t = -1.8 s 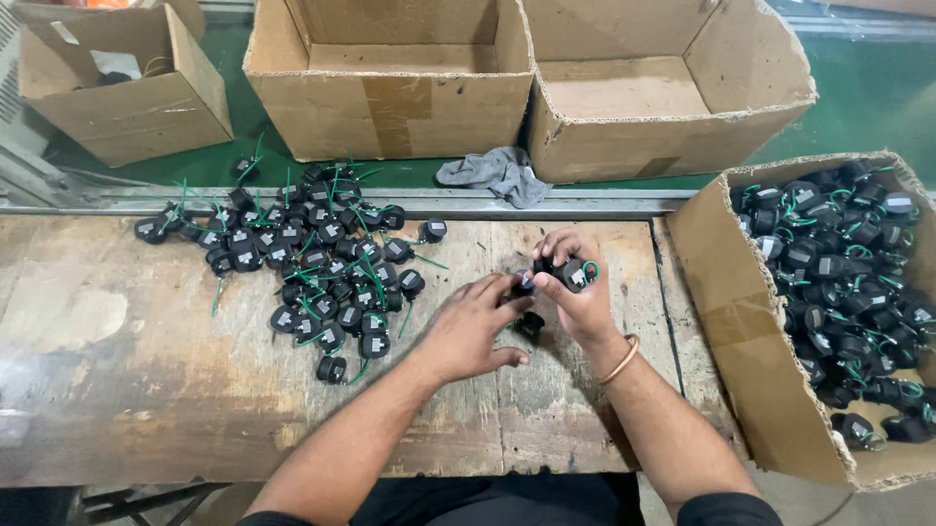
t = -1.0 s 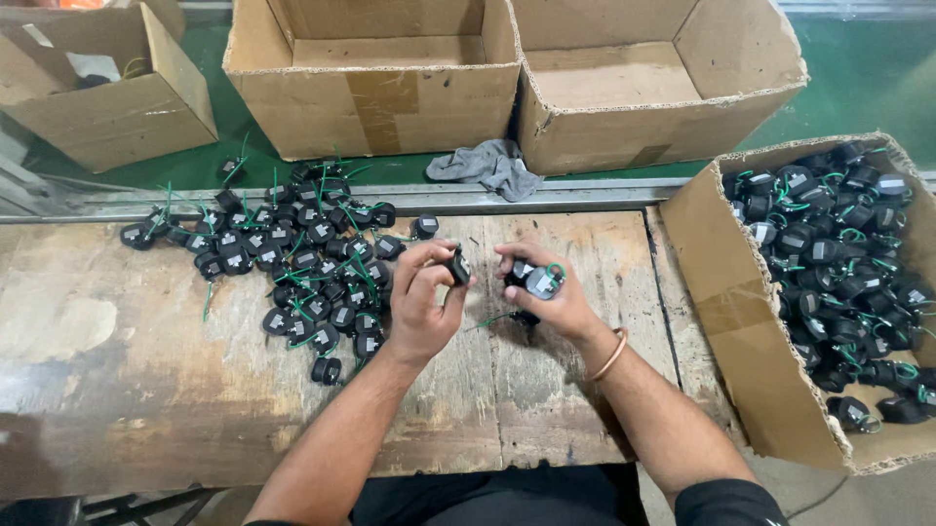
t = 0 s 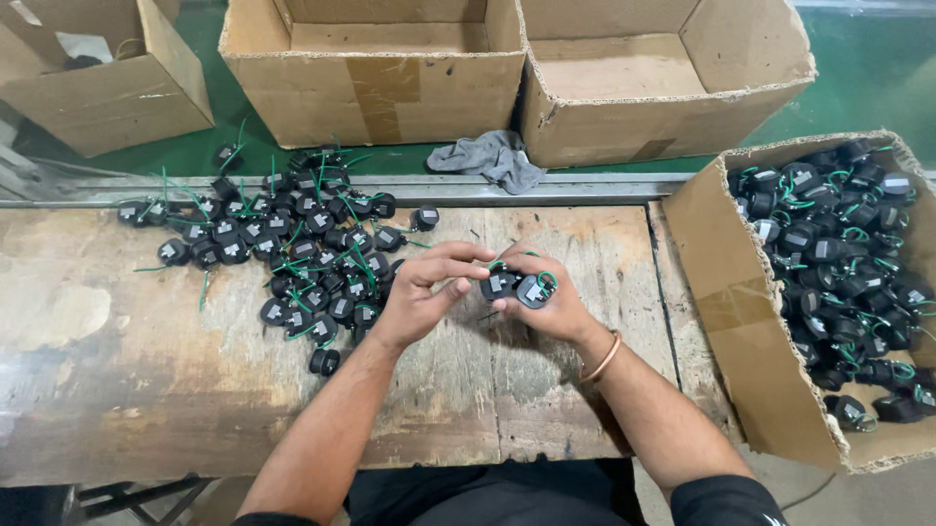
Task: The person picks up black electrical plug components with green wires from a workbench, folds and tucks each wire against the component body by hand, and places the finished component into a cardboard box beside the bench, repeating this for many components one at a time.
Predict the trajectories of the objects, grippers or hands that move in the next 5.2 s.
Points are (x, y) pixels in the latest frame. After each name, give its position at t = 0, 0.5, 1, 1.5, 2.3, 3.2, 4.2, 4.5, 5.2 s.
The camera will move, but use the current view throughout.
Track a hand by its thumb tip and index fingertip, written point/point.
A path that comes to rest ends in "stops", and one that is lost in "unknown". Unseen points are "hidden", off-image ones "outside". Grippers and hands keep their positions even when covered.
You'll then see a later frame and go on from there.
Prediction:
bunch of black plug components with green wires: (524, 288) (504, 300) (565, 235) (543, 248) (526, 266) (579, 227) (551, 237) (549, 236) (515, 254)
black plug component with green wire: hidden hidden (526, 313) (489, 271) (497, 282) hidden hidden hidden hidden
black plug component with green wire: hidden hidden (515, 269) (515, 269) (515, 269) (515, 269) (483, 282) (486, 280) (494, 277)
left hand: (472, 288)/(482, 276) (482, 285)/(468, 275) (507, 322)/(504, 306) (477, 279)/(475, 266) (483, 280)/(477, 267) (499, 301)/(498, 249) (475, 307)/(496, 294) (467, 279)/(475, 264) (480, 278)/(475, 273)
right hand: (493, 309)/(497, 272) (488, 314)/(489, 280) (580, 228)/(571, 205) (536, 251)/(537, 225) (511, 282)/(513, 250) (580, 219)/(592, 201) (554, 229)/(556, 209) (556, 228)/(555, 211) (510, 270)/(505, 234)

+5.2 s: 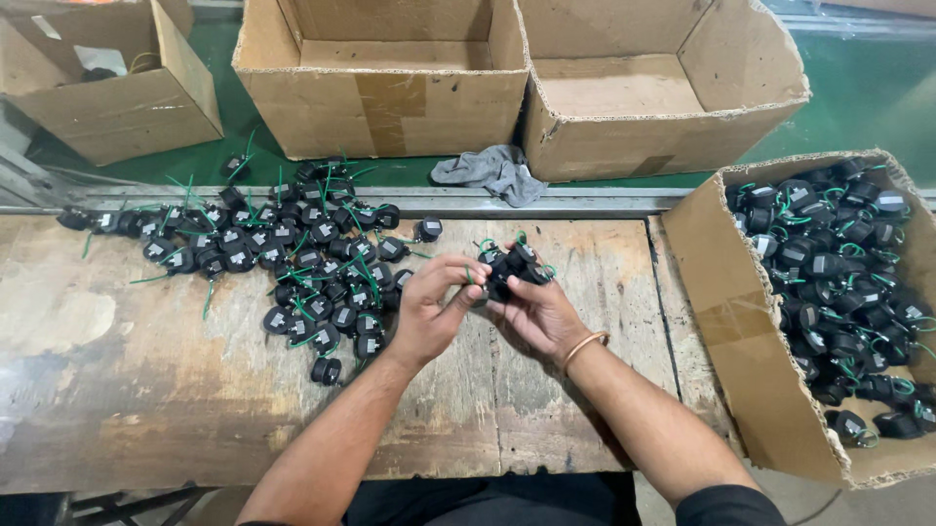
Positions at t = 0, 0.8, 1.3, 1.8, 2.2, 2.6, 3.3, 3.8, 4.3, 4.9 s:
bunch of black plug components with green wires: (516, 266) (520, 266) (511, 277) (642, 209) (811, 213) hidden hidden hidden hidden hidden
pile of black plug components with green wires: (301, 259) (301, 259) (301, 259) (301, 259) (301, 259) (301, 259) (301, 259) (304, 263) (323, 258) (334, 276)
left hand: (482, 289)/(477, 284) (482, 296)/(482, 280) (474, 282)/(472, 273) (473, 283)/(468, 260) (490, 301)/(494, 272) (495, 304)/(500, 280) (479, 279)/(480, 257) (384, 182)/(343, 168) (365, 167)/(321, 153) (406, 227)/(416, 203)
right hand: (511, 281)/(506, 246) (511, 289)/(521, 246) (491, 303)/(509, 254) (651, 238)/(665, 190) (857, 218)/(823, 186) (806, 207)/(825, 219) (495, 289)/(498, 233) (464, 313)/(458, 258) (454, 312)/(449, 263) (462, 290)/(463, 251)

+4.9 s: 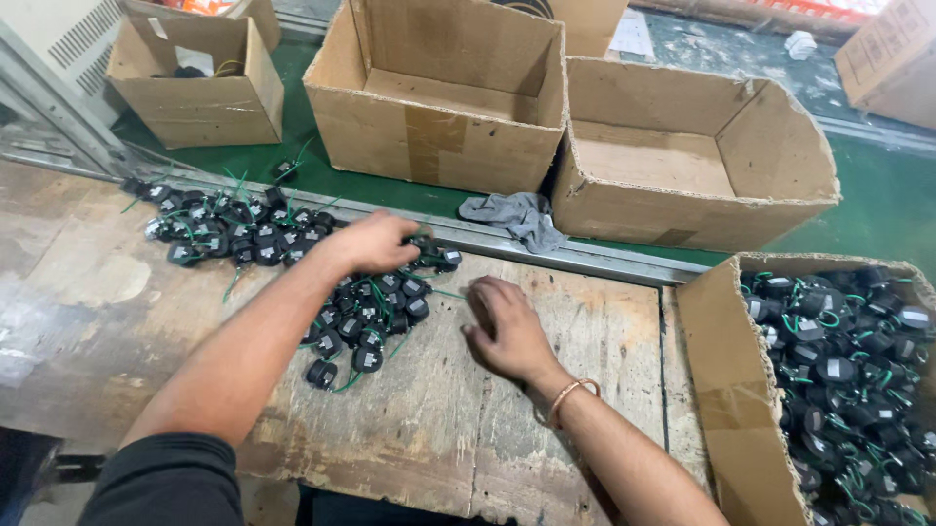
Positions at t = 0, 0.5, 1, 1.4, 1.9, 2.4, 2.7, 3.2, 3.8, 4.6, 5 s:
pile of black plug components with green wires: (348, 285) (343, 294) (348, 294) (363, 311) (378, 320) (383, 340) (373, 327) (383, 337) (384, 327) (403, 311) (385, 299)
black plug component with green wire: hidden (478, 359) (478, 359) (478, 359) (478, 359) (478, 359) (478, 359) (478, 359) (478, 359) (546, 370) (529, 354)
left hand: (425, 252)/(440, 231) (334, 139)/(323, 129) (374, 236)/(381, 200) (399, 317)/(430, 293) (421, 307)/(439, 240) (413, 279)/(420, 238) (365, 260)/(344, 211) (337, 324)/(336, 284) (393, 419)/(345, 346) (443, 390)/(428, 355) (507, 409)/(529, 375)
right hand: (466, 322)/(474, 284) (497, 299)/(510, 272) (488, 305)/(503, 271) (486, 304)/(501, 271) (494, 298)/(510, 265) (504, 284)/(521, 255) (498, 282)/(516, 252) (506, 282)/(524, 254) (540, 371)/(558, 344) (547, 310)/(542, 297) (546, 319)/(540, 297)

